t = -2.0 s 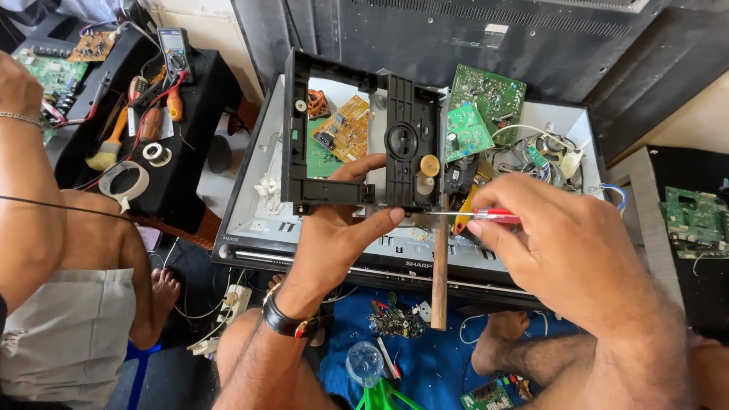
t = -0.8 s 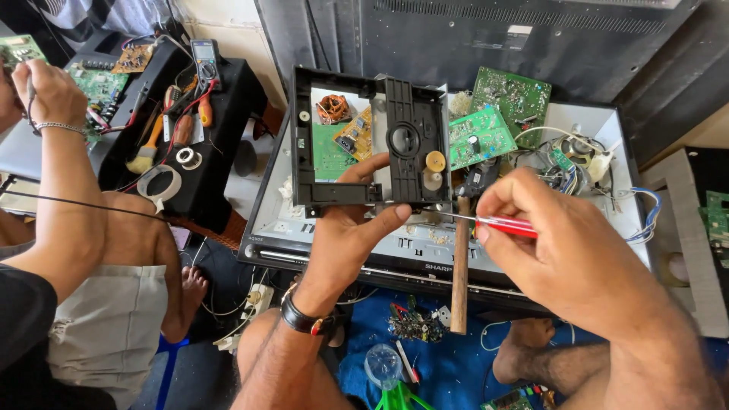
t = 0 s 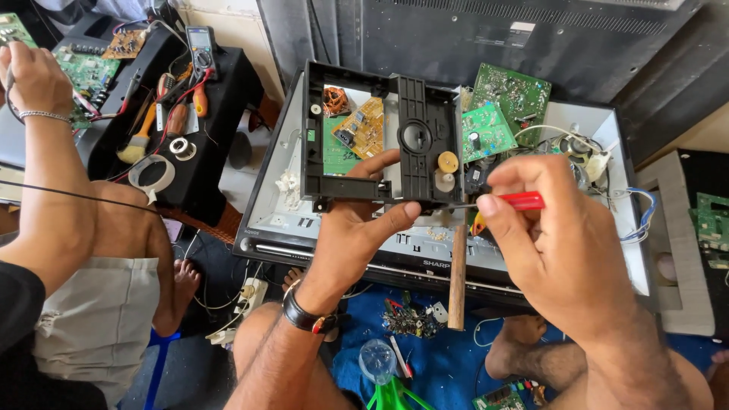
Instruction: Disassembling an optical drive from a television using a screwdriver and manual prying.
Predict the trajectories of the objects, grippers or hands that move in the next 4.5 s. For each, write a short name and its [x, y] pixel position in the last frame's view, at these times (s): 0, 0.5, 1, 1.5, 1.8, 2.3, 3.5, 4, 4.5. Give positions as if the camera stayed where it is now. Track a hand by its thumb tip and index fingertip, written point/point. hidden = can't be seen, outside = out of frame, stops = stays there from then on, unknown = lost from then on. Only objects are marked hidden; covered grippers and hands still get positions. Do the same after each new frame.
black plastic optical drive frame: [384, 140] [389, 141] [393, 140] [394, 139] [402, 144] [409, 147] [399, 145] [399, 143] [392, 142]
red-handled screwdriver: [496, 203] [502, 202] [496, 198] [502, 208] [501, 204] [510, 200] [496, 211] [515, 207] [493, 214]
left hand: [412, 216]/[399, 155] [418, 219]/[403, 157] [421, 218]/[407, 157] [423, 226]/[411, 159] [427, 226]/[416, 163] [434, 227]/[423, 163] [426, 223]/[413, 162] [428, 220]/[406, 154] [422, 219]/[403, 156]
right hand: [484, 206]/[496, 187] [495, 208]/[501, 179] [477, 203]/[496, 165] [482, 211]/[517, 205] [493, 209]/[501, 178] [495, 188]/[519, 206] [475, 208]/[513, 221] [497, 202]/[520, 204] [485, 213]/[514, 216]

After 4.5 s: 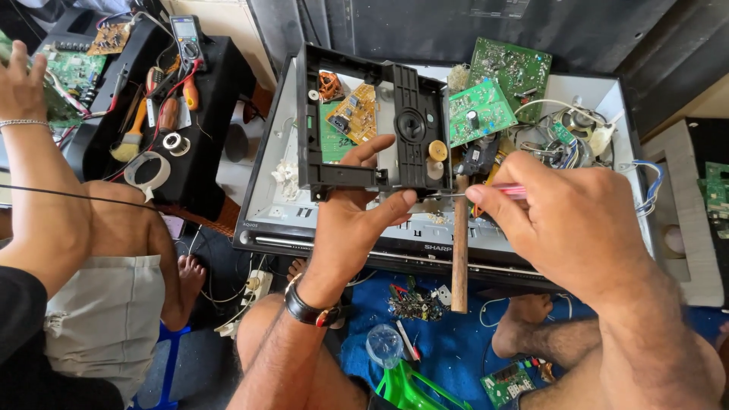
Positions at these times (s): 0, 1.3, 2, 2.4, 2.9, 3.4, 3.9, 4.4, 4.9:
black plastic optical drive frame: [375, 125] [353, 115] [358, 114] [375, 124] [371, 119] [357, 114] [366, 116] [375, 120] [367, 117]
red-handled screwdriver: [484, 194] [471, 189] [469, 191] [474, 195] [472, 191] [462, 194] [468, 199] stops
left hand: [410, 203]/[387, 139] [395, 199]/[371, 127] [399, 195]/[371, 128] [410, 209]/[385, 127] [407, 203]/[381, 120] [401, 199]/[370, 118] [404, 203]/[378, 123] [406, 206]/[384, 128] [400, 206]/[376, 127]
right hand: [476, 193]/[506, 194] [465, 185]/[495, 194] [465, 187]/[501, 208] [469, 199]/[492, 195] [473, 197]/[497, 193] [460, 208]/[486, 182] [460, 194]/[494, 216] [461, 203]/[485, 201] [451, 192]/[486, 221]

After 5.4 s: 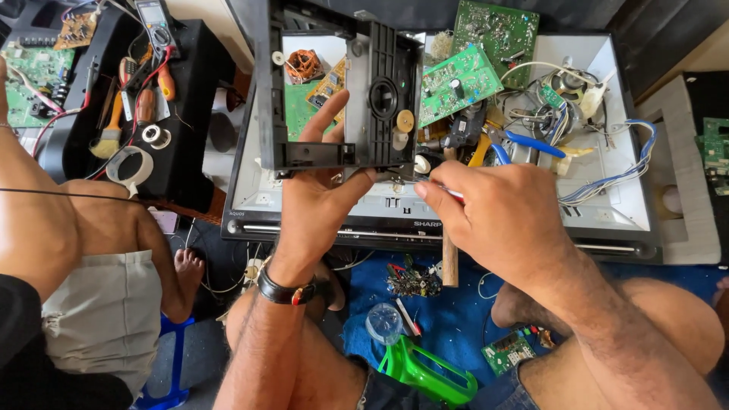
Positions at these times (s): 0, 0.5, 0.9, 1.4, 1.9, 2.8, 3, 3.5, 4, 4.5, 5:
black plastic optical drive frame: [341, 89] [332, 87] [340, 86] [339, 91] [332, 89] [353, 88] [371, 87] [376, 88] [361, 83] [396, 96] [399, 91]
red-handled screwdriver: [439, 188] [428, 186] [416, 180] [415, 178] [416, 180] [413, 177] [405, 181] [408, 179] [414, 191] [476, 134] [495, 127]
left hand: [374, 182]/[344, 96] [360, 182]/[330, 98] [355, 175]/[339, 107] [357, 177]/[338, 112] [350, 176]/[331, 113] [365, 170]/[348, 107] [369, 173]/[364, 106] [367, 165]/[366, 109] [349, 169]/[351, 109] [378, 166]/[380, 113] [396, 157]/[390, 107]
right hand: [426, 185]/[447, 196] [419, 187]/[449, 195] [416, 180]/[437, 197] [421, 177]/[426, 206] [414, 178]/[419, 196] [420, 183]/[417, 205] [417, 193]/[419, 199] [415, 185]/[407, 203] [413, 192]/[426, 226] [460, 133]/[455, 149] [469, 128]/[462, 143]

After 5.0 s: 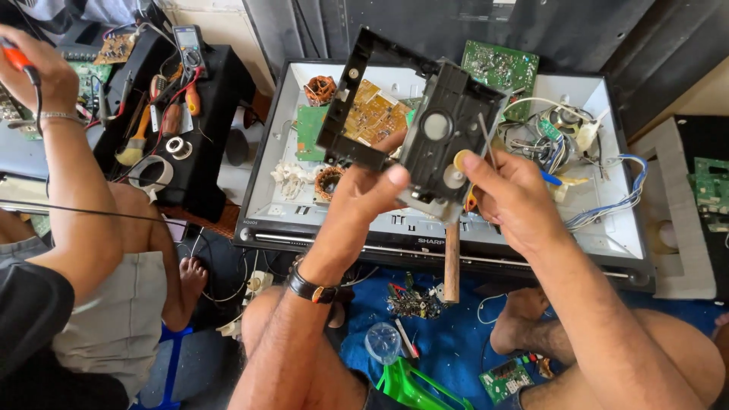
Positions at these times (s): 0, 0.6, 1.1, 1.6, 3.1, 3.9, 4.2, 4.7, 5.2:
black plastic optical drive frame: [410, 122] [398, 139] [397, 140] [423, 144] [365, 222] [353, 225] [344, 225] [341, 223] [340, 221]
red-handled screwdriver: [493, 157] [523, 147] [544, 184] hidden [513, 287] [444, 328] [433, 339] [437, 333] [439, 328]
left hand: [406, 177]/[401, 135] [363, 181]/[381, 141] [359, 188]/[379, 141] [379, 177]/[391, 160] [352, 215]/[348, 194] [312, 195]/[304, 201] [309, 196]/[305, 186] [306, 194]/[302, 187] [306, 192]/[301, 181]
right hand: [470, 157]/[463, 170] [511, 147]/[494, 136] [496, 193]/[499, 151] [536, 152]/[530, 133] [484, 312]/[474, 281] [440, 330]/[438, 324] [427, 344]/[428, 334] [432, 337]/[431, 331] [437, 332]/[434, 330]

